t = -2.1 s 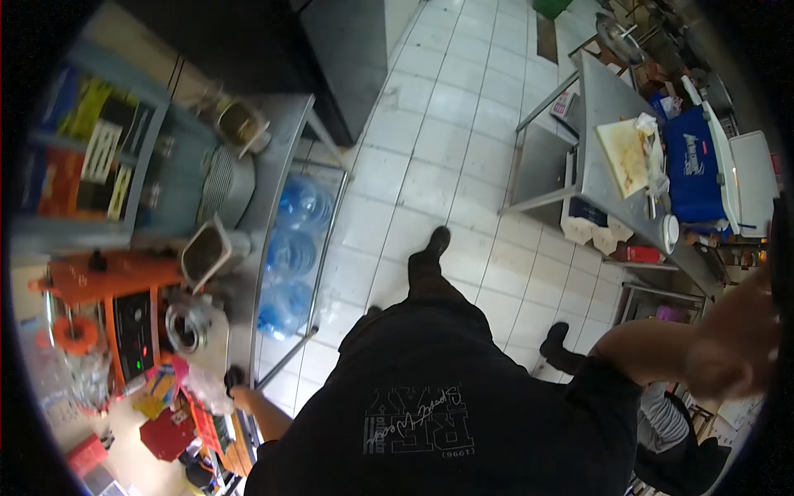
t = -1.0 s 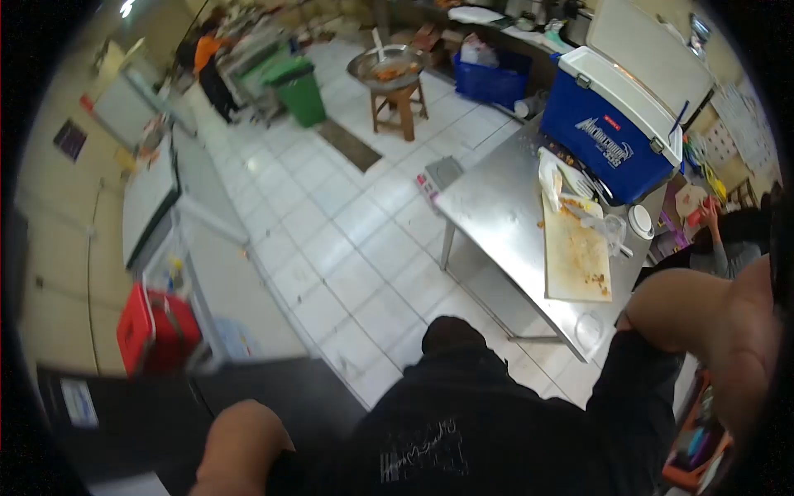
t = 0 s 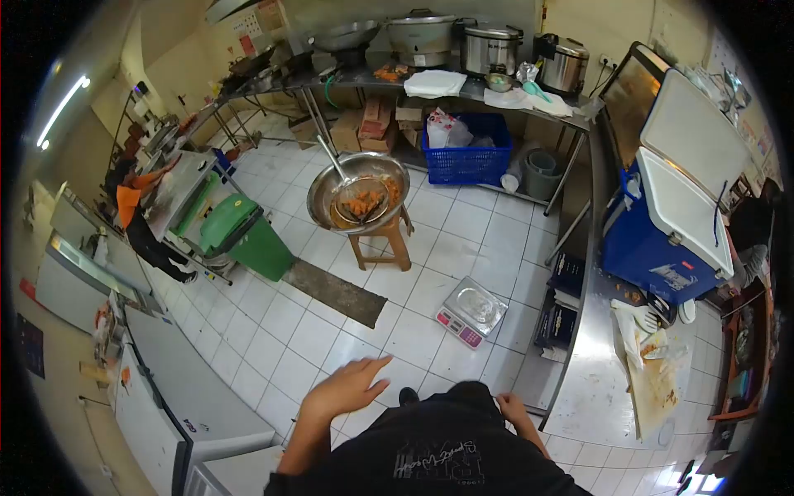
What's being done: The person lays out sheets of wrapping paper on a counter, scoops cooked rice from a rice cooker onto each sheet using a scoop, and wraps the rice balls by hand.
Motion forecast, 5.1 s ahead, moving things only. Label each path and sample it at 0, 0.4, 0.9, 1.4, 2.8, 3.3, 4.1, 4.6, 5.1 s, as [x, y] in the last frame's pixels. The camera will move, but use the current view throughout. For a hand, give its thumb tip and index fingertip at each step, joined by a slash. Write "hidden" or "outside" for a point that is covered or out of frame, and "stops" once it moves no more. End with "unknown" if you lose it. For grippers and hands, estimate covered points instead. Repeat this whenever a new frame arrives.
translucent paper sheet: [506, 98] [506, 98] [506, 98] [506, 98] [515, 100] [500, 96] [379, 71] stops
left hand: [387, 384]/[388, 359] [386, 258]/[390, 252] [356, 317]/[354, 318] [390, 160]/[394, 166] [497, 97]/[496, 102] [483, 91]/[487, 99] [385, 59]/[386, 64] [369, 55]/[369, 60] [385, 66]/[384, 67]
right hand: [496, 399]/[496, 400] [484, 383]/[482, 391] [486, 227]/[486, 233] [517, 221]/[514, 228] [522, 102]/[520, 108] [516, 99]/[518, 104] [482, 92]/[482, 98] [451, 86]/[452, 92] [445, 83]/[447, 89]

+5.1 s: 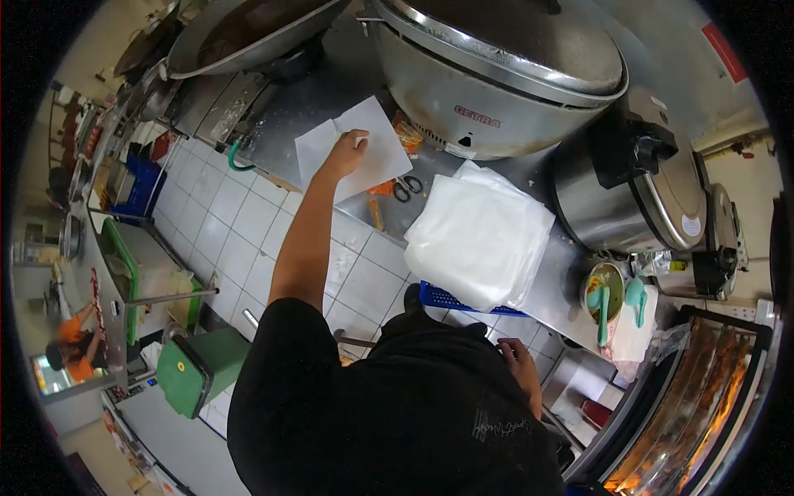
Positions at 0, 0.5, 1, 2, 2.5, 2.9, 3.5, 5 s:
metal bowl with teal scoop in it: [603, 294] [603, 294] [603, 294] [603, 294] [603, 294] [603, 294] [600, 306] [333, 168]
stack of white wrapping paper: [478, 238] [478, 238] [478, 238] [504, 263] [504, 262] [510, 260] [518, 266] [525, 261]
left hand: [365, 141]/[364, 134] [335, 165]/[340, 152] [397, 256]/[389, 250] [459, 279]/[455, 254] [459, 276]/[455, 255] [481, 288]/[465, 256] [489, 296]/[473, 268] [508, 281]/[493, 263]
right hand: [504, 344]/[502, 343] [526, 338]/[517, 337] [530, 301]/[545, 298] [533, 304]/[534, 305] [577, 329]/[574, 324] [587, 325]/[583, 315] [594, 337]/[591, 328] [562, 271]/[572, 262]

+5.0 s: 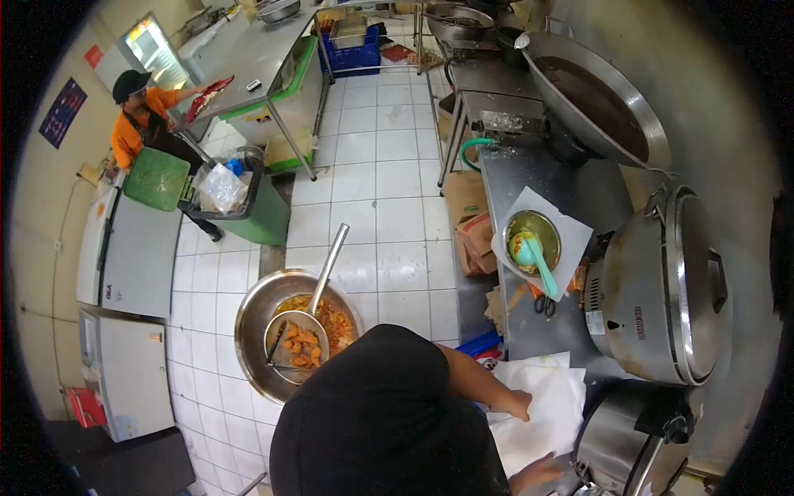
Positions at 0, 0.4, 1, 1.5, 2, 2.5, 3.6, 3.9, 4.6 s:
stack of white wrapping paper: [541, 422] [542, 416] [528, 438] [516, 456] [561, 489] [560, 486] [556, 493] [555, 495] [572, 490]
left hand: [525, 422]/[526, 402] [523, 415]/[531, 401] [516, 430]/[520, 423] [506, 450]/[510, 426] [539, 493]/[550, 480] [541, 488]/[549, 477] [550, 491]/[558, 479] outside/[570, 483] [574, 486]/[575, 478]
right hand: [558, 449]/[566, 451] [520, 459]/[521, 456] [524, 473]/[526, 467] [530, 485]/[522, 480] outside outside outside outside outside

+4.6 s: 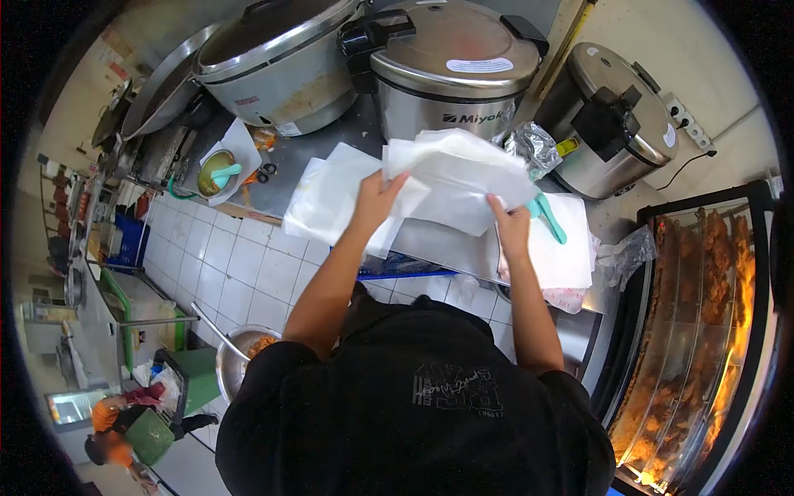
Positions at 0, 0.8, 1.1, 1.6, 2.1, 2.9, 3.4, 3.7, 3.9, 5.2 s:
stack of white wrapping paper: [457, 177] [458, 234] [442, 222] stops
stack of white wrapping paper: [333, 196] [333, 196] [333, 196] [341, 204] [336, 201] [321, 202] [318, 201] [318, 202] [311, 194] [308, 172]
left hand: [409, 177]/[407, 173] [377, 229]/[357, 201] [372, 227]/[353, 206] [303, 222]/[304, 223] [307, 226]/[307, 232] [308, 226]/[316, 222] [315, 224]/[317, 219] [331, 224]/[340, 227] [329, 236]/[332, 230] [288, 186]/[290, 181]
right hand: [488, 198]/[497, 189] [495, 231]/[520, 214] [429, 250]/[434, 234] [334, 216]/[339, 192] [324, 223]/[327, 209] [319, 204]/[329, 195] [326, 220]/[331, 207] [329, 205]/[329, 199] [312, 241]/[312, 223] [354, 188]/[365, 177]

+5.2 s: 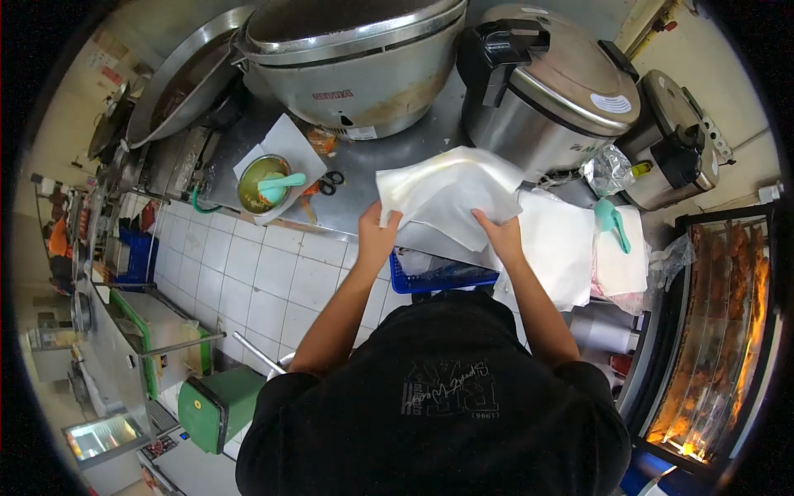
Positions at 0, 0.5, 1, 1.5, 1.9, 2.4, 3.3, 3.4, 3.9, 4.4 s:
stack of white wrapping paper: [449, 198] [454, 204] [452, 218] [445, 229] [442, 218] [458, 250] [457, 222] [454, 223] [447, 207] [444, 210]
translucent paper sheet: hidden hidden [369, 176] [379, 211] [343, 181] [459, 186] [465, 225] [459, 225] [458, 203] [447, 207]
left hand: [398, 207]/[395, 200] [402, 212]/[394, 191] [372, 195]/[375, 203] [348, 218]/[348, 219] [286, 175]/[288, 171] [444, 129]/[441, 136] [430, 201]/[413, 173] [422, 203]/[406, 176] [408, 237]/[399, 207] [429, 253]/[432, 229]
right hand: [477, 211]/[484, 199] [481, 215]/[487, 207] [508, 198]/[508, 194] [499, 201]/[505, 195] [481, 183]/[488, 172] [534, 231]/[533, 224] [466, 256]/[457, 266] [463, 258]/[455, 267] [493, 220]/[506, 214] [474, 231]/[503, 217]

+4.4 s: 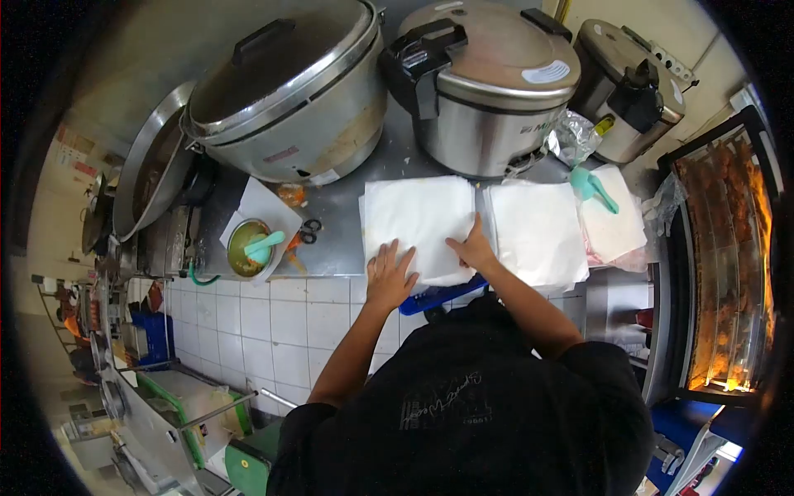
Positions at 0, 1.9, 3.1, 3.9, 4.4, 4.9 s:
teal plastic rice scoop: [589, 186] hidden [541, 68] [482, 86] [507, 93] [488, 85]
Miyako rice cooker lid: [499, 50] hidden outside stops

